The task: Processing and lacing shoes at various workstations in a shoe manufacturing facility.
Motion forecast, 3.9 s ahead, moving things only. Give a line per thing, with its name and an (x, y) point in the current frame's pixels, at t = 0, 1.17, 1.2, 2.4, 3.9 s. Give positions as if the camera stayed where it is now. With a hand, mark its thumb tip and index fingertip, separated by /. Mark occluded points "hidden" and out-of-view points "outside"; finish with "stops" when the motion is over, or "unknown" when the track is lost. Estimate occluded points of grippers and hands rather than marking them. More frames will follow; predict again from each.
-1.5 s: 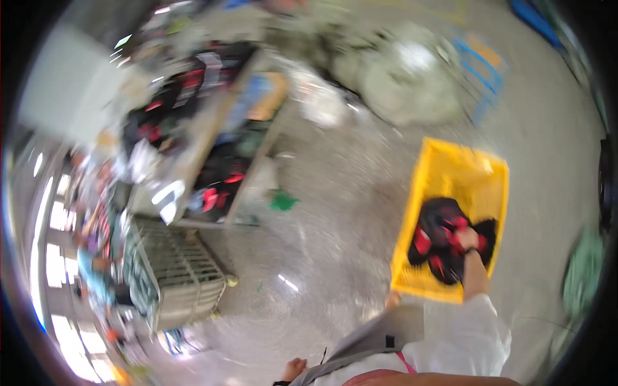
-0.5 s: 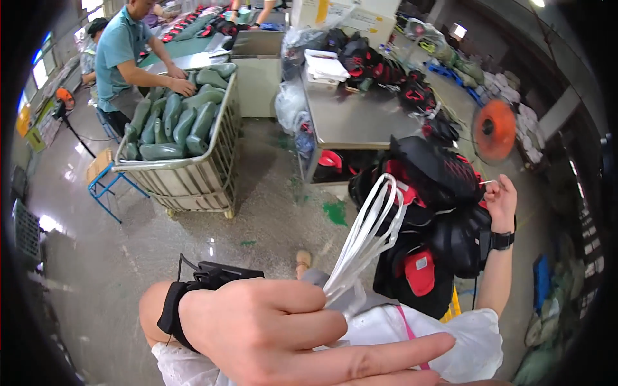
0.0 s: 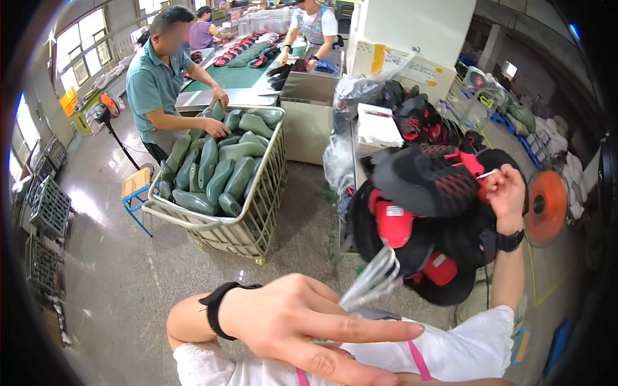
bundle of black and red shoe uppers: (433, 220) (431, 219) (434, 218) (413, 203) (418, 209)
bunch of white laces: (372, 280) hidden hidden (359, 186) hidden
white tie lace: (488, 175) (463, 237) (465, 233) hidden (420, 186)
left hand: (354, 358)/(396, 381) (381, 224)/(384, 206) (385, 223)/(387, 206) (362, 187)/(362, 178) (409, 187)/(414, 181)
right hand: (507, 167)/(507, 174) (472, 224)/(471, 227) (474, 222)/(473, 225) (455, 207)/(452, 211) (437, 207)/(437, 196)

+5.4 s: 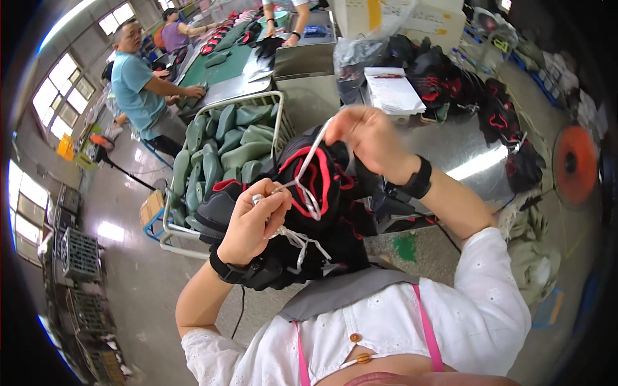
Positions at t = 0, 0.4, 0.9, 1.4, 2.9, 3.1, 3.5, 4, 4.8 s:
bundle of black and red shoe uppers: (295, 217) (291, 227) (320, 213) (297, 210) (280, 206) (264, 176) (260, 119) (219, 89) (235, 22)
bunch of white laces: (280, 230) (266, 216) hidden hidden (257, 199) (231, 165) (231, 101) (191, 73) (225, 5)
white tie lace: (309, 164) (291, 195) (306, 175) (290, 200) (275, 91) (250, 56) (228, 80) (191, 59) outside
left hand: (279, 194)/(276, 204) (283, 210)/(278, 203) (299, 200)/(298, 209) (304, 183)/(302, 193) (264, 157)/(258, 163) (244, 121)/(240, 129) (224, 72)/(225, 79) (194, 53)/(191, 54) outside
right hand: (336, 119)/(335, 132) (260, 143)/(258, 164) (326, 118)/(328, 90) (312, 180)/(298, 176) (275, 59)/(283, 71) (273, 59)/(263, 64) (232, 80)/(229, 81) (198, 56)/(199, 56) outside

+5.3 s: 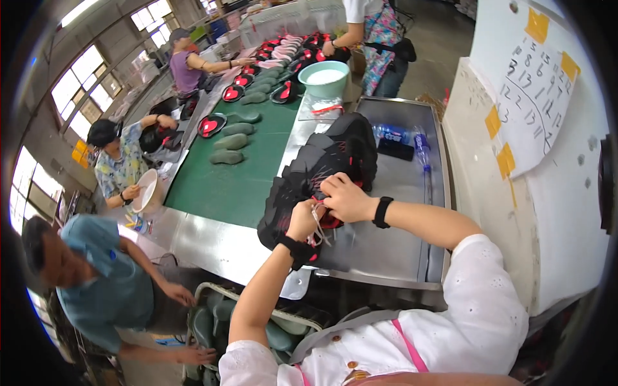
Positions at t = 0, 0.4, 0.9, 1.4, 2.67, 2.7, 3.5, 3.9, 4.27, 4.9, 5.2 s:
bundle of black and red shoe uppers: (321, 179) (321, 181) (341, 188) (352, 199) (359, 224) stops
bunch of white laces: (317, 230) (292, 254) (335, 232) (370, 211) (195, 357) (202, 353) (305, 315) (295, 322) (278, 318) (276, 324) (264, 317)
white tie lace: (317, 210) (363, 156) (391, 111) hidden (269, 330) (249, 338) (277, 279) (299, 279) hidden hidden hidden
left hand: (324, 205)/(319, 210) (289, 223)/(288, 236) (366, 218)/(372, 203) (413, 215)/(417, 199) (161, 334)/(178, 344) (171, 335)/(187, 345) (288, 293)/(288, 285) (280, 299)/(289, 302) (265, 317)/(270, 314) (245, 305)/(257, 309) (235, 312)/(245, 314)
right hand: (331, 212)/(333, 205) (382, 129)/(392, 135) (400, 135)/(412, 153) (440, 205)/(434, 236) (279, 294)/(262, 270) (276, 298)/(251, 267) (278, 294)/(283, 287) (307, 119)/(310, 136) (335, 104)/(345, 75) (260, 336)/(236, 295) (276, 328)/(279, 329)

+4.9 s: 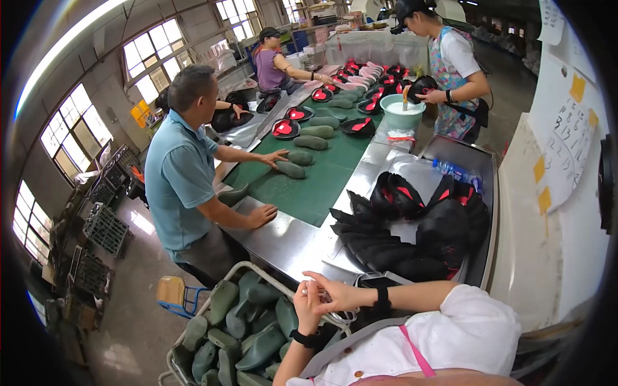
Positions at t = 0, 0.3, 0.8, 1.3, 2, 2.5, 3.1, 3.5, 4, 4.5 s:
bunch of white laces: (333, 304) (321, 297) (339, 295) (322, 315) (385, 364) outside outside outside outside (253, 345)
left hand: (310, 281)/(318, 288) (302, 283)/(306, 289) (349, 297)/(337, 284) (340, 315)/(338, 313) (390, 359)/(400, 359) outside outside outside (325, 382)/(331, 383) (237, 332)/(241, 331)
right hand: (315, 312)/(304, 268) (325, 312)/(325, 315) (337, 305)/(338, 298) (322, 309)/(317, 307) (376, 377)/(406, 355) outside outside outside outside (322, 330)/(325, 313)

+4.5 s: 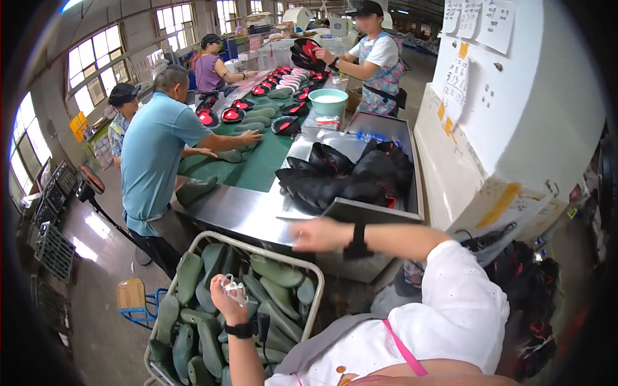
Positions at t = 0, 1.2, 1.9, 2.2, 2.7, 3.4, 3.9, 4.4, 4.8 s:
bunch of white laces: (235, 290) (271, 284) (327, 352) outside outside outside outside outside outside
small stack of black and red shoe uppers: (330, 160) (340, 193) (374, 334) outside outside outside outside outside (561, 277)
left hand: (217, 279)/(220, 277) (265, 279)/(266, 260) (333, 344)/(339, 323) outside/(441, 385) outside unknown
right hand: (297, 249)/(295, 237) (350, 204)/(346, 193) (410, 357)/(418, 334) outside unknown

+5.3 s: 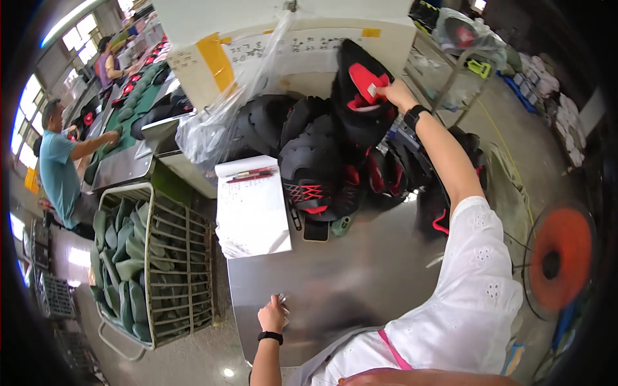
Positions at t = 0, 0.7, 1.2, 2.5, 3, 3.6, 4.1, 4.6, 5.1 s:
bunch of white laces: (283, 307) (251, 328) outside outside hidden hidden hidden hidden hidden
small stack of black and red shoe uppers: (363, 96) (356, 112) (360, 106) (360, 106) (360, 106) (360, 106) hidden hidden hidden
left hand: (279, 304)/(276, 300) (248, 326)/(245, 323) outside (334, 370)/(344, 359) (347, 350)/(342, 330) (374, 342)/(367, 322) outside unknown
right hand: (376, 91)/(389, 92) (352, 118)/(358, 92) outside outside (451, 304)/(449, 306) (462, 273)/(458, 266) outside (184, 382)/(181, 377) outside

